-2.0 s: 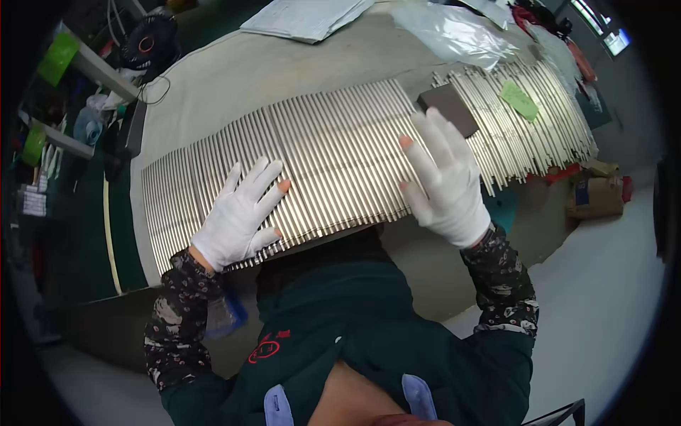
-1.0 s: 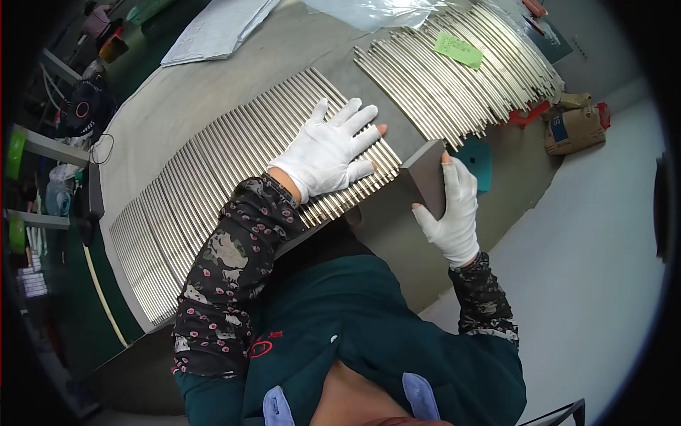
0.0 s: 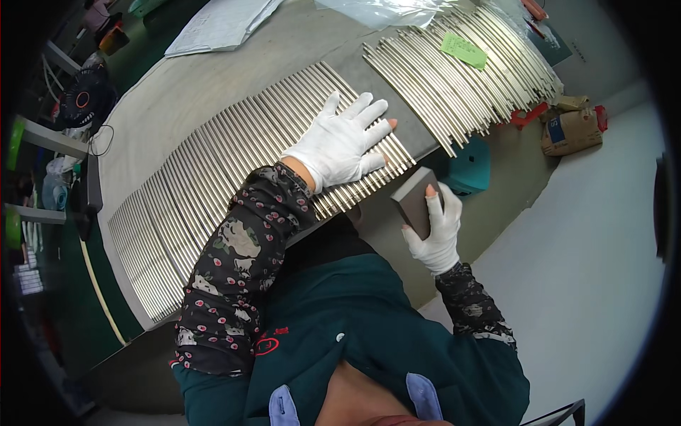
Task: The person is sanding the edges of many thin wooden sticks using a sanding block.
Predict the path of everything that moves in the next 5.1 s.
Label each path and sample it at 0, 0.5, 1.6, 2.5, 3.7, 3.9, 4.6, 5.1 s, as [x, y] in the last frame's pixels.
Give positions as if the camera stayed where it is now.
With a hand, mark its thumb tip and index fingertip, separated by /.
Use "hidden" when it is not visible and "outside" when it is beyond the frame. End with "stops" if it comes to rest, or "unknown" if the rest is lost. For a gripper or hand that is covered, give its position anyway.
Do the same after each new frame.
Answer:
dark gray sanding block: [417, 201] [399, 204] [408, 197] [400, 212] [372, 217] [378, 228] [368, 229] [364, 239]
right hand: [406, 225]/[429, 185] [388, 225]/[410, 190] [393, 221]/[422, 179] [393, 234]/[410, 198] [378, 234]/[376, 207] [384, 242]/[381, 219] [372, 244]/[376, 221] [371, 253]/[361, 229]

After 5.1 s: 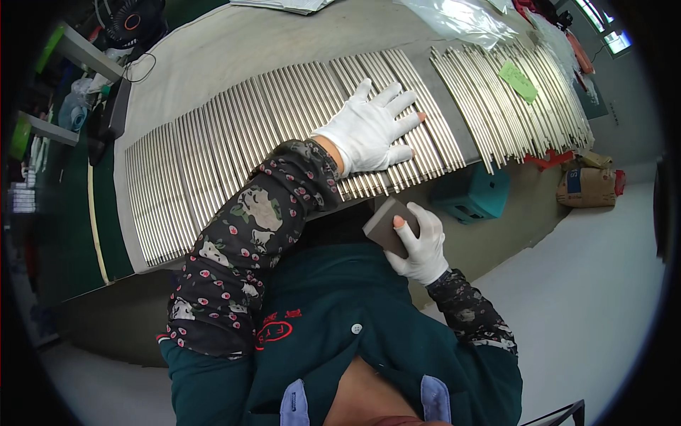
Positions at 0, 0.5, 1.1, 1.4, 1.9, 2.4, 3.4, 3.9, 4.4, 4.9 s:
dark gray sanding block: [390, 226] [387, 212] [399, 219] [401, 211] [383, 212] [374, 227] [351, 220] [332, 235] [313, 233] [307, 253]
long row of thin shiny sticks: [285, 145] [282, 143] [281, 143] [281, 142] [284, 142] [282, 141] [275, 143] [273, 148] [267, 149] [263, 153]
left hand: [410, 151]/[416, 111] [406, 147]/[411, 107] [406, 147]/[410, 107] [408, 149]/[411, 108] [384, 158]/[389, 107] [372, 159]/[375, 111] [374, 155]/[379, 111] [324, 160]/[330, 112] [323, 157]/[328, 111] [316, 155]/[321, 106]
right hand: [388, 243]/[392, 215] [383, 234]/[395, 206] [401, 250]/[404, 199] [398, 238]/[404, 188] [385, 239]/[386, 196] [378, 248]/[374, 218] [362, 243]/[347, 216] [349, 254]/[321, 234] [335, 251]/[303, 235] [333, 261]/[292, 257]

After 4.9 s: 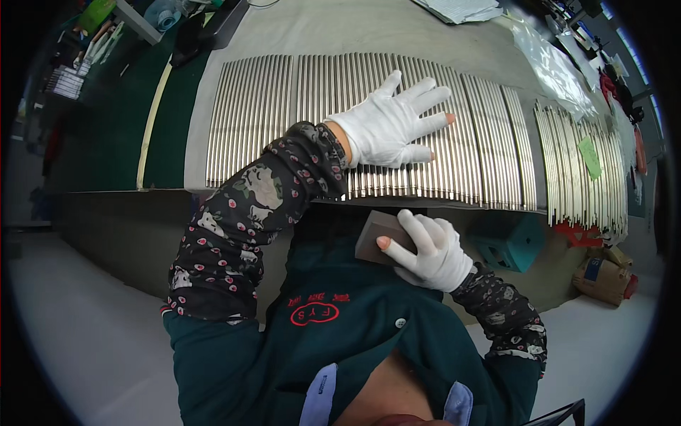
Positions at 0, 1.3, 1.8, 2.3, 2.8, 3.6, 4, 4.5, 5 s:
dark gray sanding block: [383, 237] [331, 212] [316, 236] [297, 227] [268, 213] [246, 211] [242, 211] [230, 199] [254, 233]
long row of thin shiny sticks: [375, 128] [368, 123] [368, 124] [366, 127] [360, 124] stops
left hand: [423, 152]/[444, 112] [368, 151]/[386, 110] [326, 143]/[344, 99] [330, 142]/[346, 98] [276, 127]/[286, 81] [286, 127]/[292, 83] [288, 128]/[295, 89] [267, 125]/[272, 86] [265, 130]/[269, 86]
right hand: [399, 254]/[374, 234] [352, 227]/[328, 213] [328, 245]/[306, 237] [306, 239]/[286, 227] [292, 224]/[260, 209] [266, 224]/[240, 206] [261, 229]/[240, 215] [249, 216]/[224, 195] [276, 247]/[240, 229]

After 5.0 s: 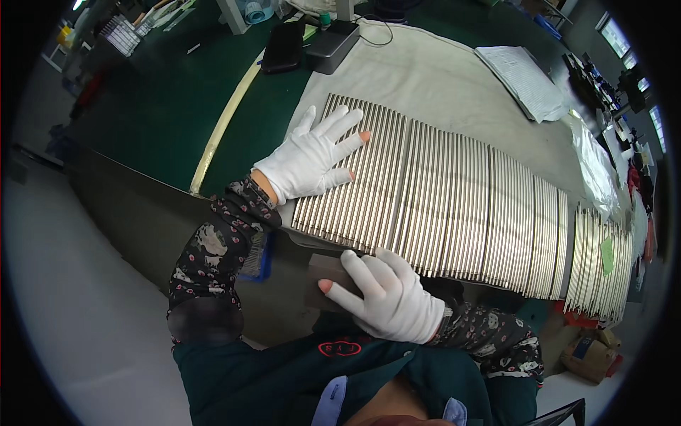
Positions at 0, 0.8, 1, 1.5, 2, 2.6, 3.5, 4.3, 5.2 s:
dark gray sanding block: [333, 283] [446, 260] [478, 254] [521, 247] [538, 252] [557, 263] [570, 275] [577, 283] [580, 287]
long row of thin shiny sticks: [442, 200] [439, 198] [434, 200] [438, 201] [440, 206] [438, 205] [442, 205] [448, 206] [461, 212]
left hand: [355, 179]/[367, 134] [367, 230]/[377, 180] [396, 276]/[405, 219] [400, 285]/[392, 216] [396, 298]/[419, 248] [439, 315]/[470, 275] [463, 314]/[495, 280] [488, 320]/[524, 292] [494, 317]/[526, 289]
right hand: [349, 300]/[322, 278] [438, 287]/[460, 243] [461, 284]/[498, 235] [495, 274]/[540, 233] [509, 276]/[557, 240] [530, 280]/[577, 254] [546, 287]/[588, 270] [554, 293]/[594, 280] [564, 303]/[589, 286]

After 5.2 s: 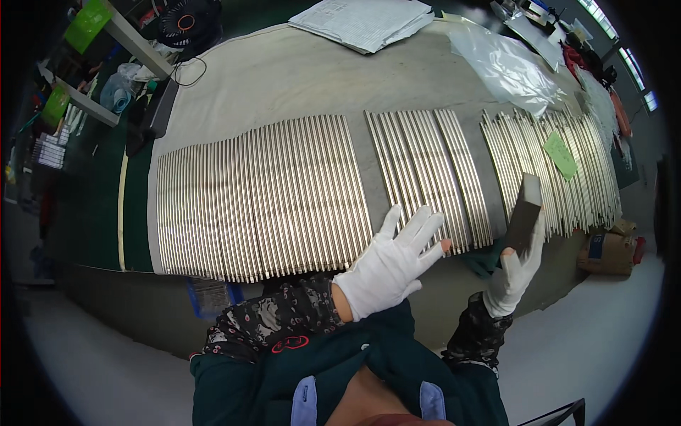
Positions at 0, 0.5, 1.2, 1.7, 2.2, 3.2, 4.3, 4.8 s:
dark gray sanding block: [524, 215] [503, 182] [467, 176] [516, 212] [504, 229] [426, 275] [400, 291] [394, 293]
left hand: [417, 287]/[443, 243] [353, 308]/[374, 264] [347, 299]/[392, 245] [409, 211]/[431, 166] [447, 214]/[464, 179] unknown
right hand: [504, 246]/[540, 207] [509, 202]/[498, 180] [479, 190]/[468, 153] [526, 233]/[517, 196] [494, 255]/[516, 211] [422, 291]/[428, 268] [409, 301]/[396, 293] [406, 298]/[392, 296]

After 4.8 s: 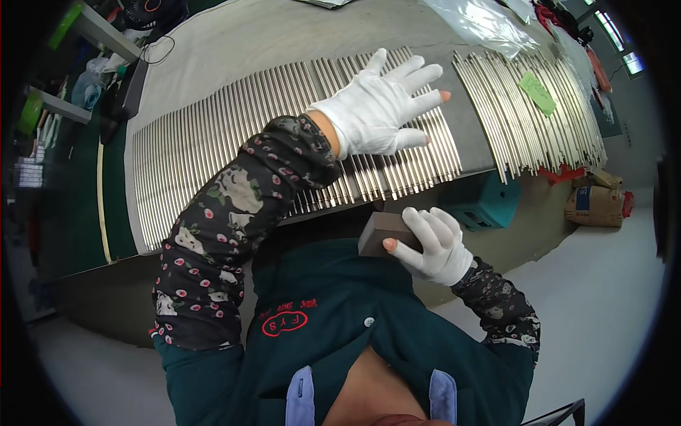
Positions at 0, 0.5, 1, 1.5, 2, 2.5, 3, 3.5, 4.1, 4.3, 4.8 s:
dark gray sanding block: [385, 235] [378, 219] [354, 211] [361, 223] [369, 244] [342, 241] [332, 233] [317, 213] [325, 194] [396, 87] [416, 4]
long row of thin shiny sticks: [293, 143] [286, 145] [279, 145] [276, 145] [275, 143] [273, 149] [268, 150] [260, 152] [258, 154] [254, 154] [273, 145]
left hand: [419, 134]/[439, 93] [377, 148]/[393, 108] [384, 150]/[397, 110] [388, 148]/[401, 108] [389, 144]/[403, 105] [314, 155]/[326, 108] [313, 152]/[323, 106] [312, 149]/[321, 106] [314, 159]/[320, 112] [314, 207]/[324, 151] [296, 220]/[305, 165]
right hand: [398, 241]/[383, 236] [388, 231]/[369, 224] [373, 223]/[352, 214] [378, 236]/[362, 226] [392, 254]/[362, 245] [361, 251]/[336, 245] [351, 240]/[324, 239] [344, 233]/[316, 217] [360, 212]/[313, 184] [415, 125]/[400, 49] [393, 27]/[418, 6]

